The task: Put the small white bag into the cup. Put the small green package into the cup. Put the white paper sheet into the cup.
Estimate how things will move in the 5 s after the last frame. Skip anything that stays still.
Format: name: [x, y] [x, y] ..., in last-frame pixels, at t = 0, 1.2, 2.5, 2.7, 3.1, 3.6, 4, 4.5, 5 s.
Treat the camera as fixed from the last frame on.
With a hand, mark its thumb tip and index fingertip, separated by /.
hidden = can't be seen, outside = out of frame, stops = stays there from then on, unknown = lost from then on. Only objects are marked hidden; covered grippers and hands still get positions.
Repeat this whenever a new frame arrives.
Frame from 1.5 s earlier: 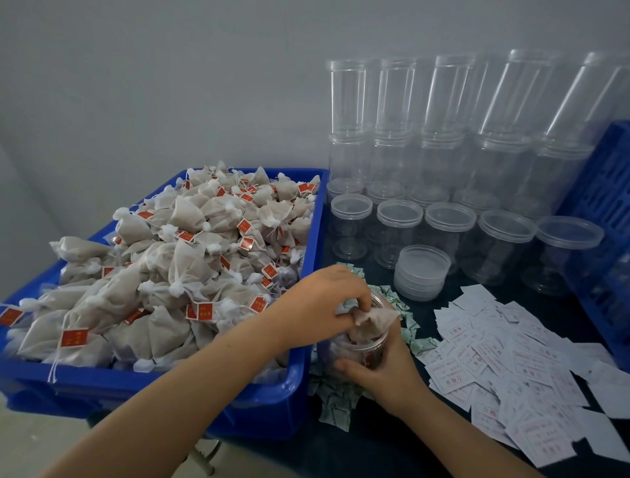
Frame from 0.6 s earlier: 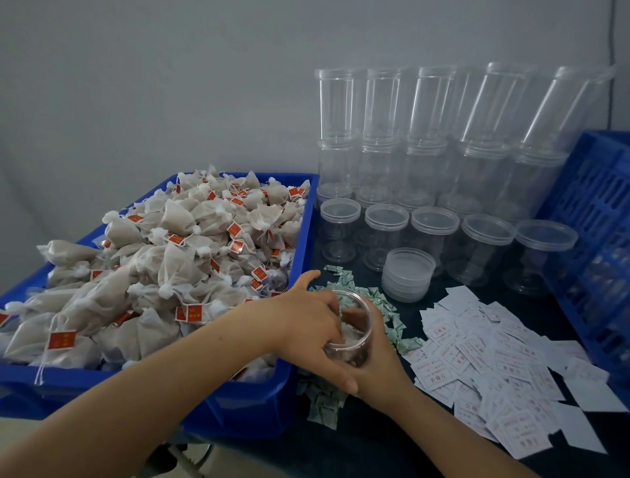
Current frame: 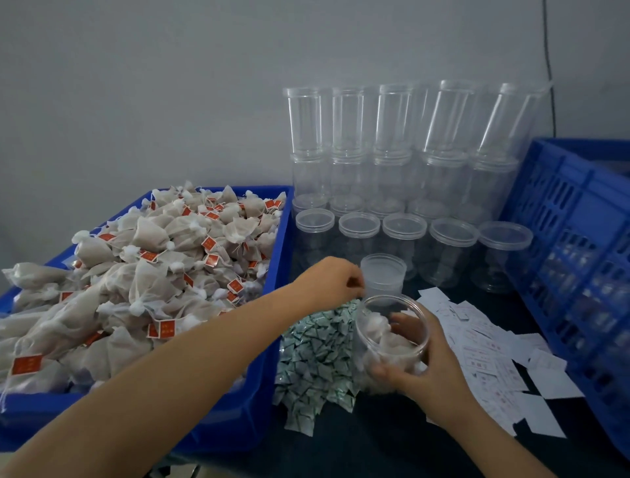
clear plastic cup: [388, 345] [397, 364] [399, 367] [412, 367] [525, 377] [573, 393] [567, 393] [537, 378] [535, 375]
small white tea bag: [381, 332] [391, 354] [399, 367] [404, 351] [514, 356] [562, 372] [555, 371] hidden hidden
small green packet: hidden [370, 274] [394, 360] [410, 362] [517, 370] [564, 386] [559, 385] [530, 367] hidden
white paper slip with red print: hidden hidden hidden hidden hidden [467, 342] [478, 328] [544, 339] [521, 358]
left hand: [362, 288]/[361, 289] [367, 277]/[368, 275] [403, 339]/[380, 337] [423, 283]/[410, 298] [467, 342]/[458, 339] [473, 361]/[468, 335] [472, 319]/[472, 323] [544, 325]/[535, 327] [536, 339]/[523, 327]
right hand: [371, 370]/[388, 305] [374, 387]/[405, 320] [372, 383]/[401, 318] [388, 395]/[418, 323] [486, 408]/[531, 339] [551, 424]/[592, 353] [544, 421]/[590, 355] [505, 388]/[552, 337] [509, 391]/[556, 335]

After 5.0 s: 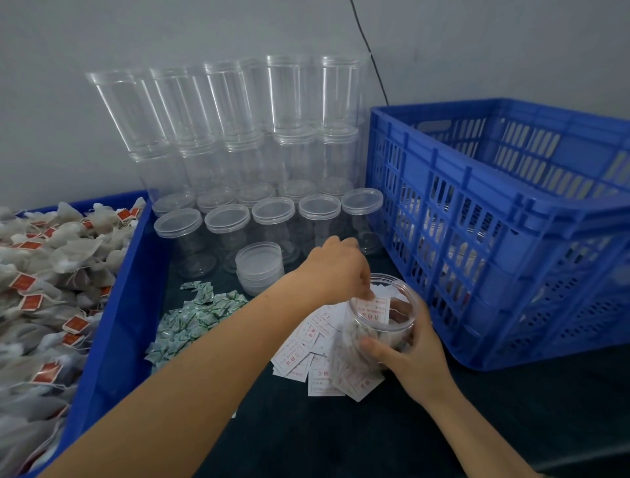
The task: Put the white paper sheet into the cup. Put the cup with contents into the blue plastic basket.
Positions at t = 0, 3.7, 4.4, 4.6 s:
clear plastic cup: [378, 323] [422, 129] hidden hidden
left hand: [379, 291]/[372, 282] [359, 241]/[358, 226] [253, 258]/[254, 253] [219, 282]/[220, 283]
right hand: [359, 346]/[391, 283] [410, 148]/[411, 146] [202, 107]/[204, 98] [177, 211]/[192, 191]

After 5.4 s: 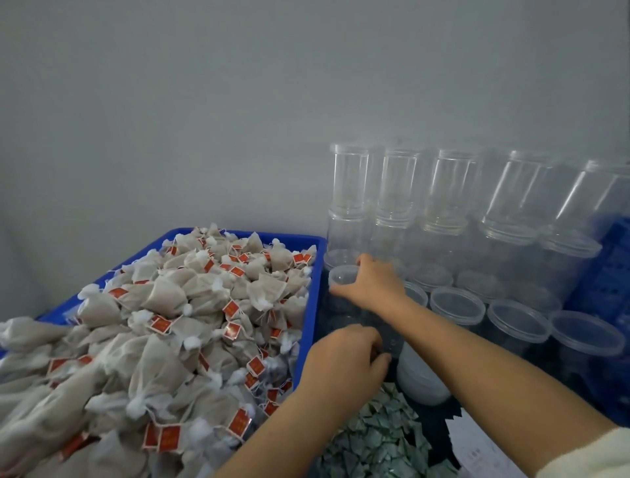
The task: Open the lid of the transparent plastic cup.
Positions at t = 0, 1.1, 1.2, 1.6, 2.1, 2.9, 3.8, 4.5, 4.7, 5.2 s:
clear plastic cup: [345, 294] [424, 380] [428, 384] [427, 386] [434, 379] [431, 389] [432, 391] [427, 392] [436, 381] [356, 295]
clear round plastic lid: [345, 275] [463, 381] [468, 390] [470, 390] [477, 400] [472, 404] [471, 406] [528, 402] [571, 367] [402, 358]
left hand: [389, 344]/[380, 341] [439, 429]/[423, 328] [440, 434]/[427, 329] [440, 444]/[428, 334] [398, 388]/[447, 345] [418, 438]/[426, 346] [410, 438]/[434, 352] [426, 452]/[421, 348] [443, 443]/[426, 341] [392, 321]/[337, 278]
right hand: [328, 285]/[358, 262] [444, 405]/[443, 328] [459, 440]/[444, 340] [478, 470]/[451, 351] [495, 350]/[446, 434] [470, 457]/[451, 352] [480, 369]/[453, 398] [521, 453]/[483, 358] [563, 412]/[549, 324] [380, 369]/[413, 331]

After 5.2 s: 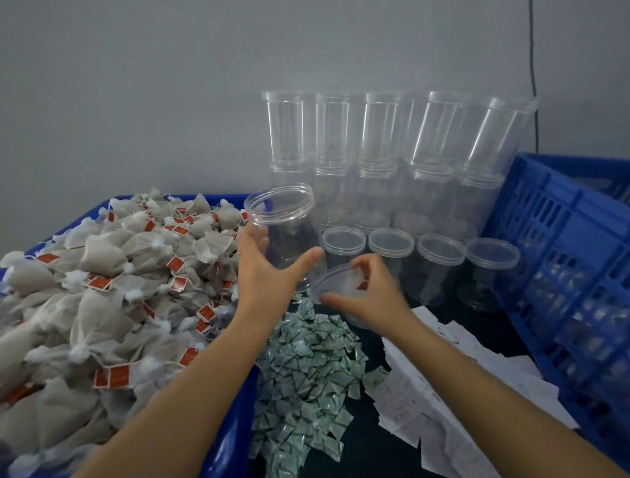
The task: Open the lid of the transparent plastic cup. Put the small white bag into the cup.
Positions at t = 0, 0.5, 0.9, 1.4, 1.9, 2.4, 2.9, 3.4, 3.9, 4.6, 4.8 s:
clear plastic cup: [289, 235] [245, 217] [264, 215] [278, 238] [322, 266] [282, 342] [281, 345] [284, 348] [285, 351] stops
clear round plastic lid: [340, 289] hidden hidden hidden hidden [287, 278] stops
small white tea bag: hidden hidden hidden hidden hidden hidden [202, 231] [250, 269] [282, 324] [292, 343] [291, 357]
left hand: [320, 252]/[271, 221] [280, 221]/[227, 203] [297, 227]/[241, 200] [306, 249]/[257, 215] [339, 311]/[305, 254] [227, 264]/[229, 254] [216, 246]/[215, 227] [257, 253]/[253, 241] [295, 306]/[299, 292] [299, 333]/[304, 334] [311, 321]/[308, 322]
right hand: [316, 298]/[347, 264] [270, 271]/[291, 266] [282, 273]/[295, 263] [301, 296]/[303, 304] [308, 276]/[328, 230] [262, 363]/[285, 293] [262, 370]/[289, 299] [262, 368]/[290, 302] [261, 368]/[287, 305] stops

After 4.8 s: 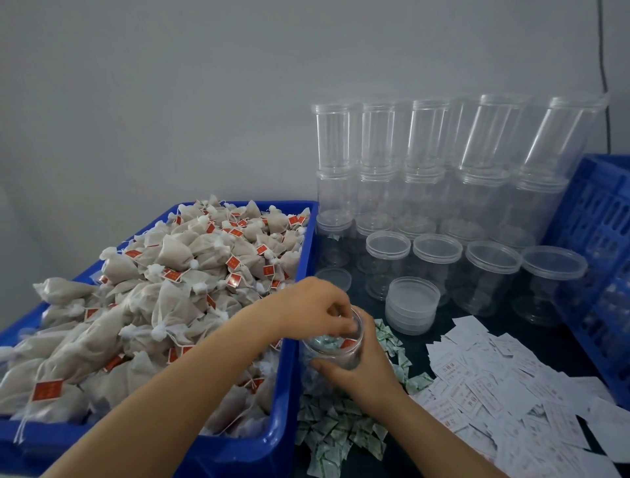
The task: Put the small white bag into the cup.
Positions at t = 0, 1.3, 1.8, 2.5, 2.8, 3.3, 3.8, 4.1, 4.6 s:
small white tea bag: [337, 353] [333, 364] [334, 363] hidden hidden hidden [331, 367] stops
small white tea bag: hidden [267, 219] [326, 285] [339, 331] [338, 333] [338, 351] [339, 360] stops
left hand: [356, 320]/[353, 321] [279, 247]/[266, 215] [336, 296]/[329, 265] [340, 334]/[361, 316] [343, 335]/[359, 322] [350, 328]/[359, 317] [264, 282]/[253, 257] [246, 277]/[239, 259] [248, 266]/[252, 264]
right hand: [307, 360]/[332, 304] [312, 368]/[344, 306] [310, 366]/[341, 304] [311, 364]/[335, 306] [310, 362]/[335, 305] [309, 365]/[334, 306] [311, 371]/[340, 308] stops

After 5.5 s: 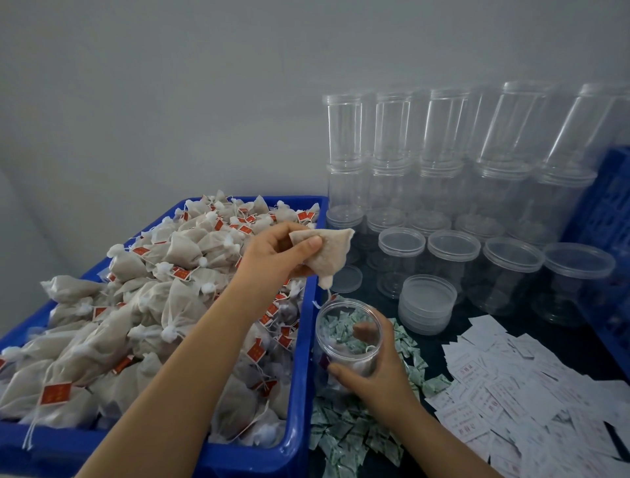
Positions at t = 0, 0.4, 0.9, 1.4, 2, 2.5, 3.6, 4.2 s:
small white tea bag: [326, 250] [351, 286] [352, 327] [353, 350] stops
left hand: [317, 238]/[320, 231] [347, 278]/[346, 271] [359, 317]/[360, 311] [353, 310]/[354, 306] [271, 269]/[274, 258] [259, 281]/[256, 278] [257, 280]/[253, 290] [259, 256]/[257, 242]

